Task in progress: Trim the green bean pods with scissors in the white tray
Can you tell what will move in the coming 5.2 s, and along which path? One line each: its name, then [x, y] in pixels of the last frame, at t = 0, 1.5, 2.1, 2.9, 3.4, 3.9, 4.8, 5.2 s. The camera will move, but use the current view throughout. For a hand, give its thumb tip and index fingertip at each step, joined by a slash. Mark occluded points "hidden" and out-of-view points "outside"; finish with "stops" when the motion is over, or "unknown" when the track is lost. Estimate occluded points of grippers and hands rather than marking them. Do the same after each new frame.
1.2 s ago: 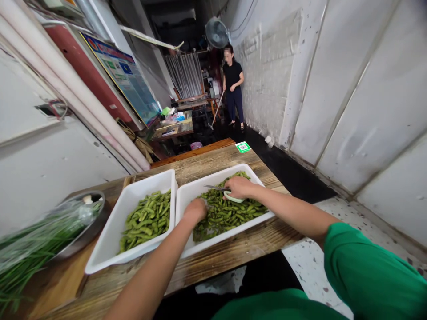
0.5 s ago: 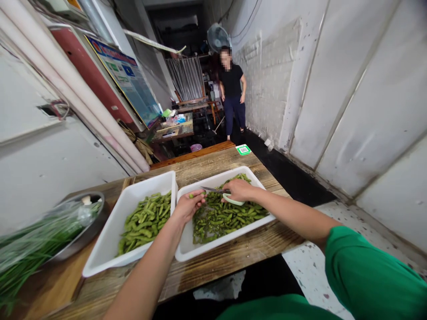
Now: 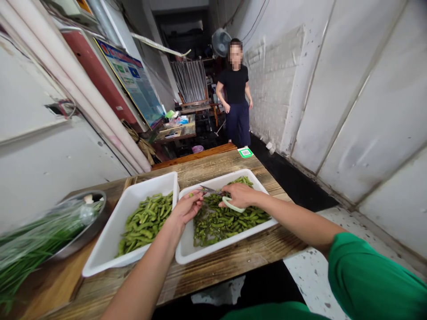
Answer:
handful of green bean pods: [196, 194] [199, 200] [208, 198] [197, 199] [198, 199] [195, 194] [197, 198] [192, 201]
left hand: [204, 196]/[203, 190] [204, 196]/[205, 195] [212, 199]/[212, 196] [202, 194]/[202, 195] [203, 194]/[202, 194] [201, 193]/[199, 189] [200, 193]/[201, 192] [201, 201]/[204, 194]
right hand: [220, 205]/[224, 193] [223, 205]/[226, 196] [217, 203]/[216, 196] [221, 203]/[224, 210] [219, 204]/[224, 208] [220, 207]/[226, 207] [220, 204]/[231, 204] [221, 197]/[231, 199]

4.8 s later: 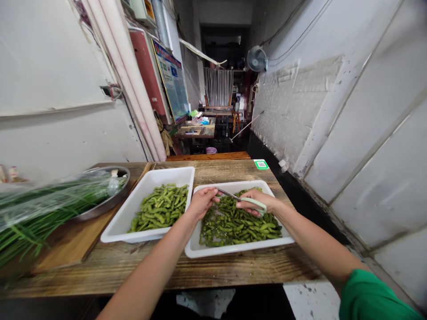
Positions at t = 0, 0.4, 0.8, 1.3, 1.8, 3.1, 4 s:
scissors with pale green handles: [240, 199] [243, 194] [245, 193] [242, 194] [242, 195] [240, 224] [251, 238]
handful of green bean pods: [215, 195] [212, 196] [215, 210] hidden hidden hidden hidden
handful of green bean pods: hidden hidden hidden hidden hidden [216, 213] [219, 222]
left hand: [218, 191]/[219, 190] [221, 198]/[223, 192] [224, 210]/[227, 205] [190, 185]/[188, 180] [224, 230]/[226, 230] [223, 214]/[227, 216] [231, 225]/[232, 227]
right hand: [239, 206]/[247, 209] [240, 199]/[249, 204] [241, 200]/[247, 203] [239, 202]/[243, 203] [239, 200]/[242, 197] [237, 235]/[242, 227] [251, 250]/[257, 248]

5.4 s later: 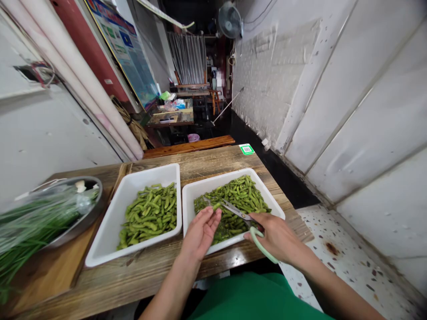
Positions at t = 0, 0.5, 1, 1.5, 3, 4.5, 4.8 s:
scissors with pale green handles: [247, 220] [241, 221] [244, 224] [255, 213] [256, 213] [245, 220] [247, 220]
handful of green bean pods: [215, 208] [221, 219] [223, 224] [218, 204] hidden [215, 214] [215, 215]
left hand: [213, 212]/[211, 209] [221, 214]/[222, 211] [225, 217]/[225, 214] [224, 206]/[226, 204] [221, 205]/[222, 205] [231, 215]/[229, 216] [231, 216]/[228, 217]
right hand: [248, 233]/[248, 217] [241, 236]/[242, 219] [243, 236]/[249, 232] [255, 222]/[258, 215] [256, 221]/[259, 214] [245, 231]/[250, 226] [246, 232]/[252, 228]

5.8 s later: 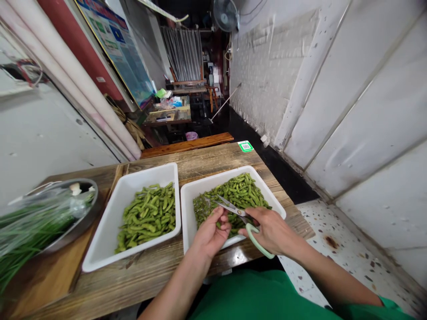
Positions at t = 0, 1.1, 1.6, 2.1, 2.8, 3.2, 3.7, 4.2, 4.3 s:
scissors with pale green handles: [244, 217] [251, 212] [246, 214] [249, 218] [247, 215] [245, 214] [248, 218] [258, 214] [258, 214]
handful of green bean pods: [217, 219] hidden [213, 209] [217, 215] [218, 210] [219, 213] [224, 216] [204, 193] [207, 193]
left hand: [223, 208]/[220, 209] [224, 212]/[219, 210] [229, 210]/[227, 208] [231, 214]/[229, 215] [218, 198]/[217, 203] [221, 202]/[219, 206] [226, 206]/[227, 211] [215, 195]/[212, 188] [215, 195]/[213, 189]
right hand: [243, 231]/[244, 215] [253, 223]/[255, 214] [246, 230]/[247, 209] [249, 234]/[252, 223] [248, 234]/[249, 210] [243, 232]/[247, 212] [248, 231]/[251, 222] [260, 226]/[261, 217] [260, 225]/[260, 216]

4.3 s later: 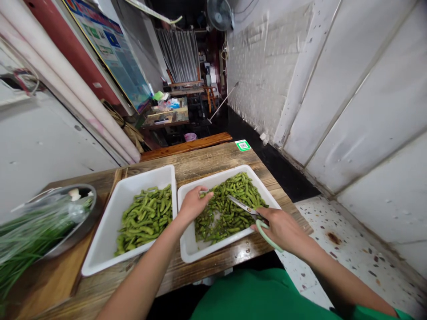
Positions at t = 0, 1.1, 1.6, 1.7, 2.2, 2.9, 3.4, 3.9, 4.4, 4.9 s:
scissors with pale green handles: [254, 213] [243, 210] [245, 216] [245, 218] [246, 212] [242, 212] [246, 216] [250, 214] [250, 215] [245, 213]
handful of green bean pods: [203, 194] [206, 206] [210, 212] [211, 214] [215, 212] [215, 215] [214, 219] hidden hidden hidden
left hand: [211, 196]/[209, 190] [220, 206]/[218, 201] [224, 212]/[222, 212] [225, 215]/[224, 217] [216, 204]/[216, 204] [218, 206]/[216, 205] [224, 213]/[222, 211] [158, 198]/[152, 193] [205, 224]/[205, 224] [220, 206]/[220, 204]
right hand: [255, 225]/[256, 215] [244, 224]/[245, 207] [244, 231]/[248, 223] [246, 232]/[249, 224] [247, 227]/[248, 211] [240, 227]/[244, 211] [246, 228]/[251, 224] [251, 224]/[255, 217] [251, 224]/[255, 217] [243, 228]/[244, 214]

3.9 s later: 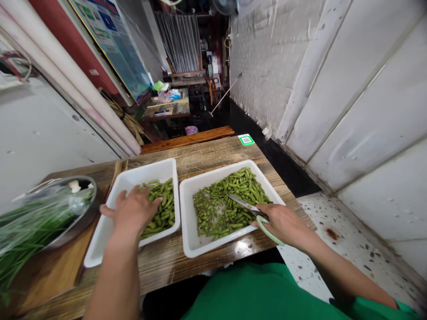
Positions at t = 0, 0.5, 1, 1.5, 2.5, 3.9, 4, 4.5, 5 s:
scissors with pale green handles: [255, 211] [255, 211] [251, 210] [248, 215] [248, 213] [250, 208] [250, 207] [250, 209] [246, 207]
left hand: [160, 192]/[153, 187] [208, 219]/[208, 219] [224, 202]/[224, 200] [225, 208]/[226, 208] [220, 204]/[219, 199] [218, 202]/[222, 201] [217, 204]/[219, 202] [216, 209]/[219, 208] [226, 203]/[229, 203]
right hand: [256, 221]/[259, 214] [256, 220]/[259, 214] [249, 226]/[249, 211] [246, 230]/[246, 215] [248, 231]/[248, 215] [251, 219]/[256, 212] [252, 219]/[257, 212] [252, 221]/[257, 216] [246, 222]/[249, 203]

